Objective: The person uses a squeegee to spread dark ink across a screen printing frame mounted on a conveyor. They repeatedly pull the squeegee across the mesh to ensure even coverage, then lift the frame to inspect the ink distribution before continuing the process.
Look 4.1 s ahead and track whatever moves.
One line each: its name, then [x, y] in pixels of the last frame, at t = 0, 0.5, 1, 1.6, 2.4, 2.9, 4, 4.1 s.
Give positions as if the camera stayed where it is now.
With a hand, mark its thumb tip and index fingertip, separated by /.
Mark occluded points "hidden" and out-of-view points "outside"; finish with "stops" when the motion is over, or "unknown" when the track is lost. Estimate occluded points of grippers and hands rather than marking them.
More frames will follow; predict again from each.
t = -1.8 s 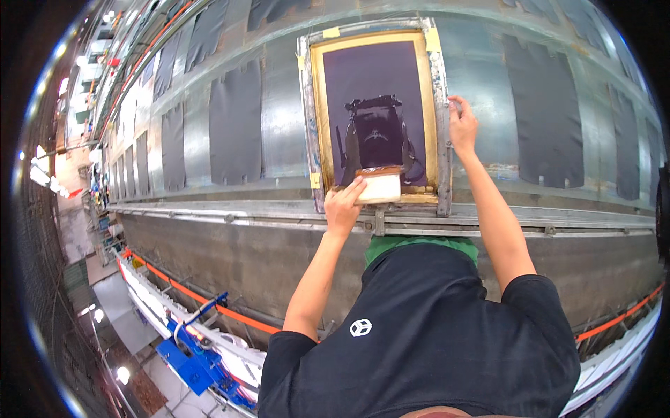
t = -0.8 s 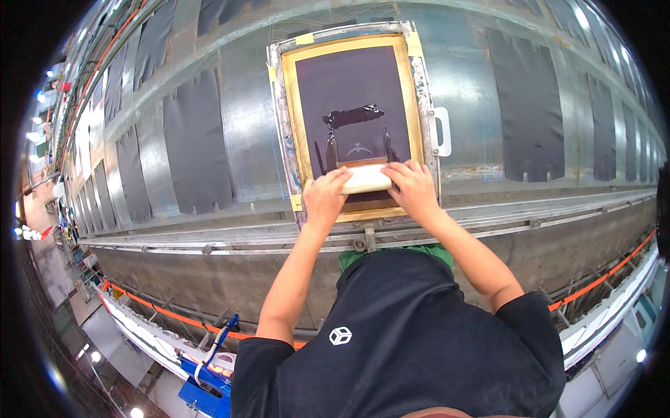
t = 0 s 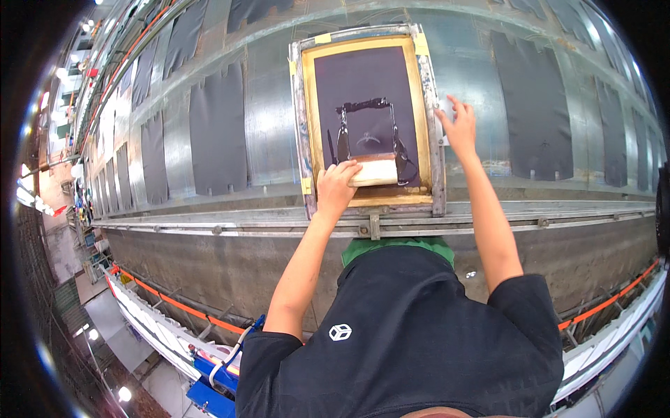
wooden squeegee: [373, 170] [332, 178] [237, 192] [224, 150] [232, 155] [238, 187] [176, 207] [177, 210]
screen printing frame with purple mesh: [366, 115] [315, 119] [225, 146] [227, 144] [227, 144] [231, 143] [167, 166] [168, 166]
left hand: [352, 183]/[360, 167] [314, 199]/[316, 179] [226, 206]/[227, 192] [219, 161]/[219, 150] [221, 162]/[226, 154] [227, 199]/[228, 185] [172, 217]/[170, 208] [172, 217]/[170, 208]
right hand: [435, 113]/[442, 101] [389, 81]/[393, 77] [271, 120]/[275, 117] [231, 151]/[234, 129] [243, 161]/[238, 153] [281, 118]/[287, 112] [190, 149]/[194, 145] [191, 150]/[195, 145]

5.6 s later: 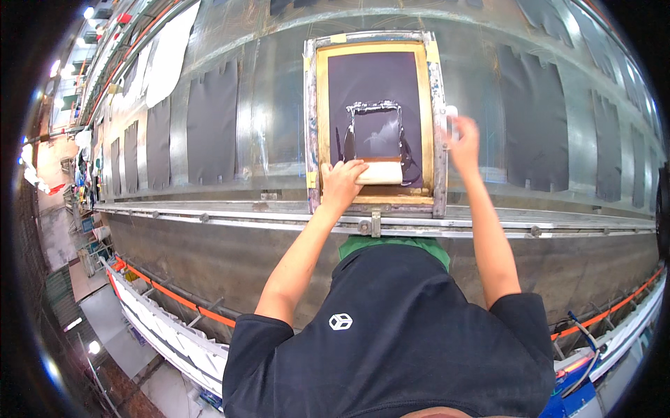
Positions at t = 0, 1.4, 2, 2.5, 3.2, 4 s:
wooden squeegee: [378, 171] [235, 197] [232, 155] [230, 142] [230, 141] [180, 187]
screen printing frame with purple mesh: [375, 119] [233, 136] [229, 135] [229, 135] [240, 128] [175, 149]
left hand: [359, 179]/[367, 167] [224, 205]/[225, 191] [220, 160]/[225, 151] [220, 147]/[224, 139] [220, 153]/[221, 141] [176, 196]/[173, 185]
right hand: [431, 138]/[439, 123] [280, 115]/[284, 112] [244, 160]/[237, 149] [241, 148]/[236, 137] [283, 110]/[289, 104] [200, 130]/[204, 127]

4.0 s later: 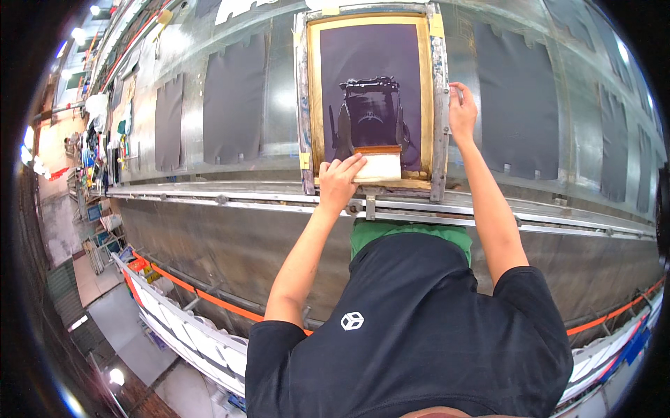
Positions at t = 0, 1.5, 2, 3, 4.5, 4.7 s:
wooden squeegee: [378, 164] [372, 134] [366, 101] [246, 165] [243, 152] [242, 143]
screen printing frame with purple mesh: [371, 98] [363, 99] [369, 99] [233, 115] [222, 117] [222, 117]
left hand: [356, 178]/[365, 159] [346, 138]/[357, 129] [349, 112]/[356, 101] [234, 178]/[236, 165] [228, 157]/[235, 147] [229, 149]/[233, 138]
right hand: [454, 89]/[452, 86] [395, 145]/[389, 127] [441, 92]/[446, 87] [293, 92]/[298, 89] [257, 162]/[250, 144] [262, 142]/[267, 124]

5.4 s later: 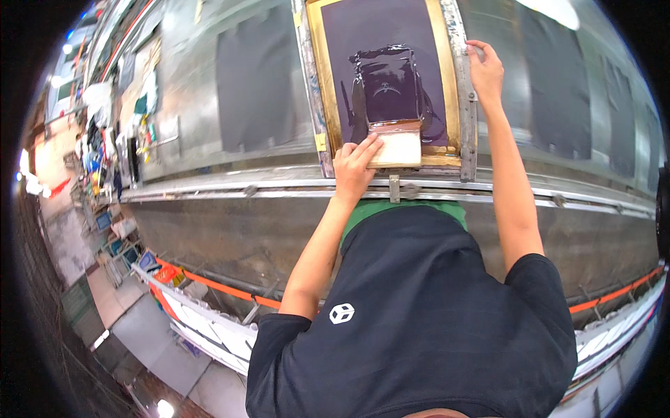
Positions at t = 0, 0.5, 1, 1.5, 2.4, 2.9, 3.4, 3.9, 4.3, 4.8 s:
wooden squeegee: [395, 145] [277, 153] [269, 129] [270, 135] [264, 107] [267, 150] [196, 141] [115, 211] [133, 252] [155, 267]
screen printing frame with purple mesh: [385, 73] [248, 99] [243, 100] [243, 100] [243, 100] [237, 102] [171, 128] [111, 194] [116, 234] [137, 260]
left hand: [367, 162]/[378, 140] [261, 168]/[265, 152] [249, 142]/[256, 129] [254, 143]/[261, 131] [251, 120]/[255, 107] [252, 163]/[253, 149] [193, 157]/[201, 142] [121, 220]/[122, 210] [137, 256]/[139, 253] [157, 268]/[161, 267]
right hand: [467, 46]/[467, 42] [328, 63]/[331, 60] [309, 77]/[310, 59] [284, 145]/[276, 128] [314, 85]/[325, 70] [329, 53]/[332, 53] [262, 34]/[268, 16] [110, 123]/[116, 106] [114, 186]/[115, 182] [127, 229]/[128, 228]

